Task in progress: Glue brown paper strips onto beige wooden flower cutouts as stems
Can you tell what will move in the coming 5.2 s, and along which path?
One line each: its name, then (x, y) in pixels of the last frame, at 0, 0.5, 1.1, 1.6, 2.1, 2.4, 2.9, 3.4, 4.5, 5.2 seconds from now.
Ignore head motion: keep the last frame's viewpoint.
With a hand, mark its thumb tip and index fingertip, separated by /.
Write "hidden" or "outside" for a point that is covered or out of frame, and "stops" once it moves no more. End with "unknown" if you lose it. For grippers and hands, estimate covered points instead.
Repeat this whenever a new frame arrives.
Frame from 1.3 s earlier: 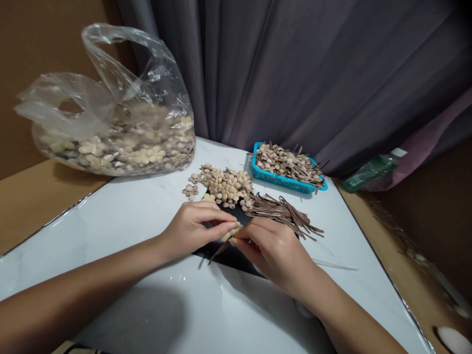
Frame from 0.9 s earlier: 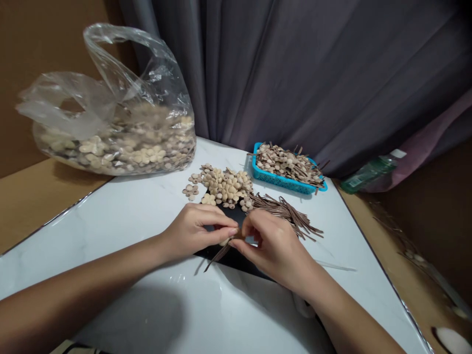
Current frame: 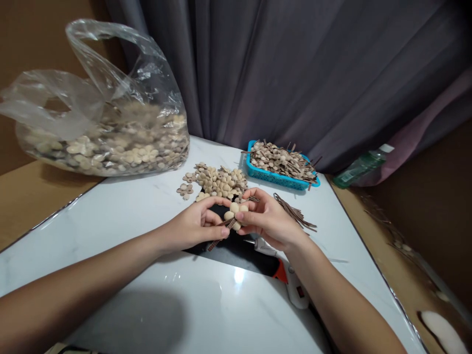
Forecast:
beige flower cutout: (236, 216) (234, 216) (235, 221) (228, 226) (226, 227) (227, 224) (223, 225) (220, 228) (224, 225) (224, 225)
folded brown paper strip: (219, 237) (220, 236) (223, 242) (222, 201) (227, 202) (229, 199) (227, 201) (222, 205) (228, 200) (226, 201)
left hand: (232, 231)/(232, 209) (232, 230)/(230, 208) (213, 221)/(222, 204) (226, 220)/(224, 225) (225, 217)/(221, 224) (224, 216)/(225, 219) (219, 213)/(220, 219) (207, 194)/(209, 206) (222, 217)/(222, 222) (223, 216)/(221, 214)
right hand: (238, 216)/(245, 199) (238, 215)/(244, 199) (239, 220)/(240, 202) (239, 211)/(234, 204) (232, 218)/(237, 202) (230, 215)/(240, 202) (226, 219)/(237, 206) (223, 223)/(233, 209) (228, 221)/(239, 203) (227, 222)/(239, 203)

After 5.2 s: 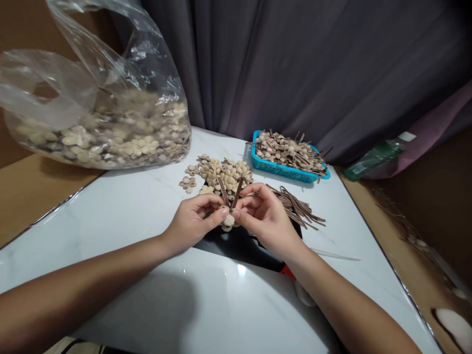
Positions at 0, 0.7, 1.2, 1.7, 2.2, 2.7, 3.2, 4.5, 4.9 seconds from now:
beige flower cutout: (229, 220) (231, 226) (229, 224) (229, 223) (231, 228) (229, 210) (227, 210) (232, 216) (280, 160)
folded brown paper strip: (231, 195) (233, 199) (232, 197) (233, 196) (228, 201) (220, 240) (219, 237) (225, 238) (266, 170)
left hand: (227, 211)/(225, 208) (225, 218)/(224, 213) (225, 216)/(225, 210) (226, 214)/(224, 208) (226, 214)/(231, 199) (217, 204)/(227, 206) (229, 213)/(226, 212) (218, 199)/(220, 212) (210, 190)/(210, 204)
right hand: (233, 217)/(246, 197) (237, 217)/(249, 202) (235, 221)/(247, 200) (236, 218)/(250, 200) (233, 218)/(247, 202) (243, 243)/(249, 260) (240, 245)/(235, 254) (241, 215)/(243, 205) (287, 163)/(285, 163)

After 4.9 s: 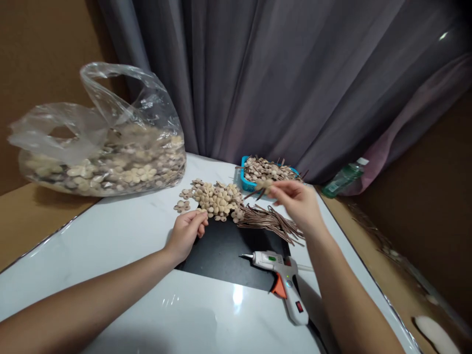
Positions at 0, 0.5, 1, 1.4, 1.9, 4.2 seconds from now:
white hot glue gun: (282, 271) (282, 271) (286, 275) (313, 263) (286, 238) (263, 262)
left hand: (206, 213)/(206, 226) (210, 216)/(210, 220) (207, 215)/(206, 210) (222, 238)/(230, 235) (229, 240)/(226, 238) (227, 232)/(225, 236)
right hand: (270, 188)/(269, 187) (270, 186)/(269, 186) (281, 292)/(305, 306) (289, 267)/(287, 264) (275, 262)/(269, 254) (261, 276)/(264, 297)

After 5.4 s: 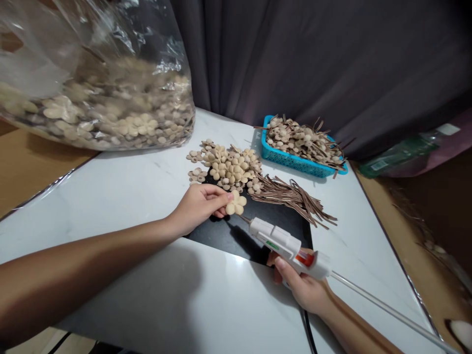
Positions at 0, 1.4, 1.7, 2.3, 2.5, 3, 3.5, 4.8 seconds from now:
white hot glue gun: (291, 252) (289, 252) (284, 259) (299, 250) (299, 244) (297, 254) stops
right hand: (274, 257)/(277, 279) (274, 255)/(264, 262) (272, 266)/(266, 274) (291, 242)/(319, 266) (290, 239)/(316, 267) (283, 205)/(283, 204) (280, 198)/(280, 190) (305, 187)/(299, 179)

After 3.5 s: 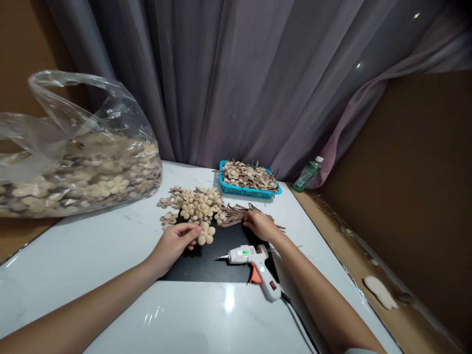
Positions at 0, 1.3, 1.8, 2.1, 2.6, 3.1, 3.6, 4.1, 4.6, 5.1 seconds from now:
beige flower cutout: (206, 233) (207, 238) (212, 257) (221, 283) (221, 276) (219, 267) (220, 264) (218, 259) stops
folded brown paper strip: hidden (245, 207) (222, 235) (215, 249) (216, 254) (216, 251) (216, 251) (216, 238) stops
left hand: (204, 228)/(203, 231) (204, 232)/(205, 236) (210, 246)/(211, 256) (219, 269)/(220, 276) (218, 271)/(222, 275) (213, 263)/(217, 266) (211, 261)/(215, 263) (210, 257)/(215, 258) stops
right hand: (243, 223)/(242, 216) (256, 210)/(252, 205) (236, 230)/(227, 230) (222, 250)/(214, 249) (219, 251)/(224, 237) (220, 248)/(219, 236) (221, 248)/(220, 237) (230, 233)/(233, 224) (230, 234)/(234, 227) (229, 235)/(234, 231)

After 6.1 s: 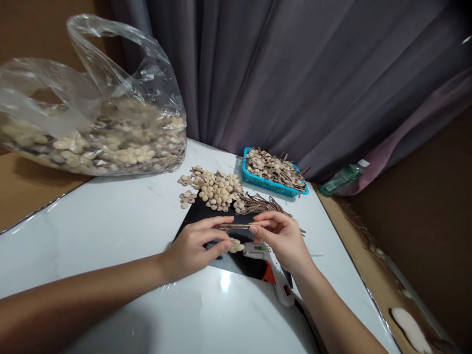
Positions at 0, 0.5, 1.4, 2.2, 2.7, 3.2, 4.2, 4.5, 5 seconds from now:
beige flower cutout: (235, 245) (233, 244) (230, 239) (227, 228) (228, 235) (229, 237) (227, 239) (228, 240) (232, 242)
folded brown paper strip: (235, 226) (237, 230) (239, 225) (271, 208) (219, 254) (217, 253) (214, 253) (215, 255) (212, 261)
left hand: (227, 242)/(232, 243) (226, 240)/(231, 241) (226, 231)/(227, 236) (224, 223)/(225, 225) (228, 230)/(228, 227) (228, 233)/(230, 230) (229, 236)/(232, 234) (229, 237)/(232, 235) (230, 241)/(236, 241)
right hand: (252, 228)/(254, 221) (250, 230)/(252, 223) (253, 226)/(265, 220) (292, 220)/(319, 221) (240, 253)/(252, 251) (235, 250)/(245, 250) (234, 247)/(239, 244) (236, 247)/(238, 244) (228, 249)/(237, 229)

